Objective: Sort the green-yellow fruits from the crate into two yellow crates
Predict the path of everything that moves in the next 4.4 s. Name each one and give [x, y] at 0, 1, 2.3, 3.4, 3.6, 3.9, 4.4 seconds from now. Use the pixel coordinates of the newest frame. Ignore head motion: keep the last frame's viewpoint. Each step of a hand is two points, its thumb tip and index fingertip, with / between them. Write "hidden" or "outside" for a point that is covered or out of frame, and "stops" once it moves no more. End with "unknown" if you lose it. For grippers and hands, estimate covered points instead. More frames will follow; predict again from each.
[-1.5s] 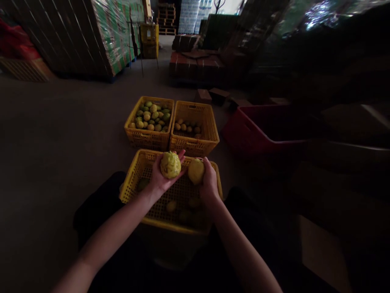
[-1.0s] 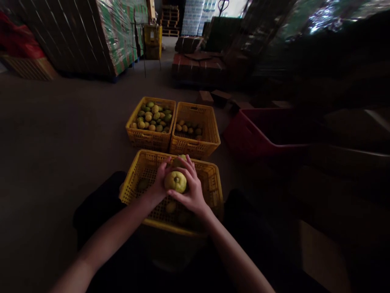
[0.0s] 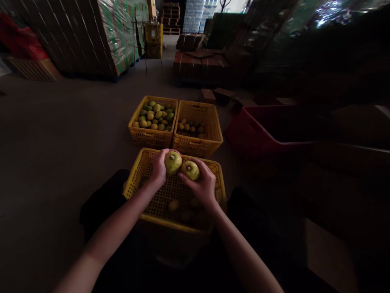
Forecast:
bumpy yellow fruit: [190, 170] [200, 165] [197, 164] [171, 133] [166, 127] [158, 120] [158, 120]
light green fruit: [172, 162] [167, 158] [170, 159] [151, 153] [142, 150] [141, 149] [159, 173]
left hand: [167, 149]/[176, 154] [161, 147]/[168, 139] [161, 148]/[170, 140] [145, 147]/[149, 143] [136, 145]/[140, 141] [134, 144]/[138, 140] [157, 169]/[160, 167]
right hand: [180, 173]/[188, 161] [210, 157]/[206, 155] [216, 158]/[206, 152] unknown

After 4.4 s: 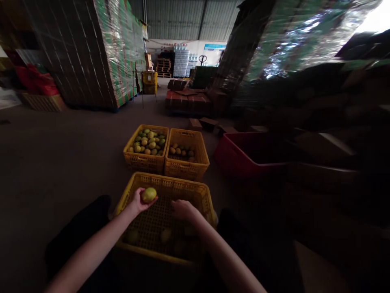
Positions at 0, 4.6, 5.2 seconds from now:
light green fruit: [149, 195] [168, 196] [159, 201]
left hand: [146, 191]/[150, 190] [165, 187]/[167, 189] [163, 187]/[166, 193]
right hand: [172, 214]/[169, 212] [179, 189]/[177, 191] [173, 191]/[172, 194]

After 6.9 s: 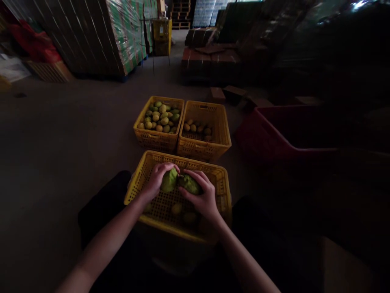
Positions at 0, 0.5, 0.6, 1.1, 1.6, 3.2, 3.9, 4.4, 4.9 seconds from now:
light green fruit: [169, 180] [170, 178] [169, 178] [166, 177] [169, 175] [176, 177] [179, 179] [168, 168] [173, 166]
bumpy dark green fruit: [191, 185] [186, 181] [188, 187] [192, 189] [192, 185] [192, 182] [198, 183] [198, 176] [195, 173]
left hand: [172, 166]/[178, 172] [169, 163]/[175, 167] [167, 162]/[171, 167] [163, 166]/[166, 167] [165, 162]/[169, 166] [173, 161]/[179, 164] [180, 163]/[186, 168] [163, 160]/[174, 160] [167, 158]/[180, 164]
right hand: [180, 187]/[183, 172] [185, 179]/[183, 171] [193, 174]/[188, 171] [195, 176]/[192, 179] [197, 174]/[193, 176] [198, 171]/[191, 174] [206, 171]/[202, 172] [203, 168]/[198, 169] [200, 167]/[192, 169]

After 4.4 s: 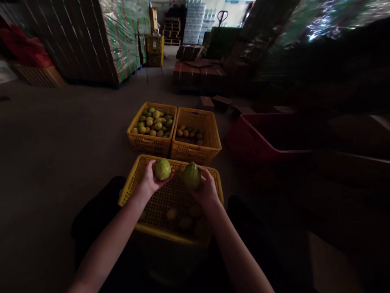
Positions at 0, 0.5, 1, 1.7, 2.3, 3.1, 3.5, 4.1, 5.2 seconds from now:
light green fruit: [162, 169] [167, 167] [169, 163] [174, 175] [168, 178] [179, 169] [185, 171] [189, 178] [186, 175]
bumpy dark green fruit: [192, 176] [189, 174] [190, 170] [175, 165] [162, 160] [166, 171] [168, 176] [165, 168] [163, 170]
left hand: [157, 161]/[168, 161] [161, 159]/[174, 165] [162, 154]/[174, 157] [169, 163]/[173, 162] [153, 153]/[162, 154] unknown
right hand: [196, 168]/[192, 169] [194, 167]/[186, 169] [190, 169]/[193, 162] [181, 169]/[177, 159] [161, 189]/[171, 164] [174, 178]/[182, 163] [183, 170]/[188, 166] [192, 167]/[190, 167] [190, 164]/[184, 168]

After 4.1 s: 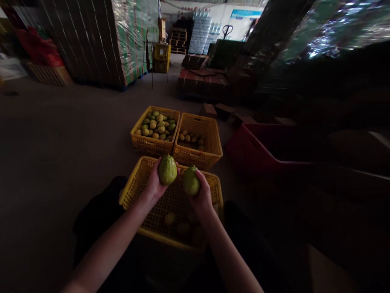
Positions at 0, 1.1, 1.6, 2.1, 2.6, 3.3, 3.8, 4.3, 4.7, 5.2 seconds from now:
light green fruit: [191, 181] [188, 178] [193, 177] [194, 169] [191, 171] [184, 168] [174, 165] [163, 171] [159, 175] [160, 168]
bumpy dark green fruit: [168, 169] [165, 172] [167, 167] [175, 165] [170, 168] [172, 179] [167, 182] [184, 173] [180, 175] [184, 172]
left hand: [161, 158]/[170, 158] [159, 166]/[169, 166] [161, 160]/[174, 162] [175, 170]/[166, 154] [163, 159]/[173, 160] [170, 167]/[178, 168] [163, 162]/[176, 165] [152, 154]/[165, 161] [148, 158]/[156, 159] [155, 161]/[164, 159]
right hand: [195, 170]/[193, 170] [193, 168]/[186, 171] [197, 166]/[191, 171] [188, 181]/[200, 164] [192, 172]/[194, 164] [180, 180]/[179, 164] [161, 194]/[175, 171] [177, 183]/[189, 164] [175, 188]/[183, 166] [188, 172]/[190, 170]

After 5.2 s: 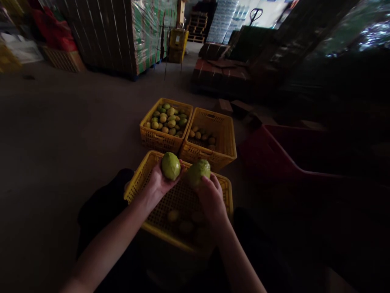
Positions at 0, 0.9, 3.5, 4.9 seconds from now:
light green fruit: [171, 166] [181, 174] [175, 174] [175, 179]
bumpy dark green fruit: [198, 173] [211, 179] [193, 185] [199, 200]
left hand: [165, 157]/[175, 156] [174, 165]/[183, 170] [176, 159]/[182, 160] [179, 167]/[182, 171]
right hand: [203, 175]/[204, 172] [224, 173]/[214, 173] [198, 178]/[189, 172] [202, 196]/[198, 191]

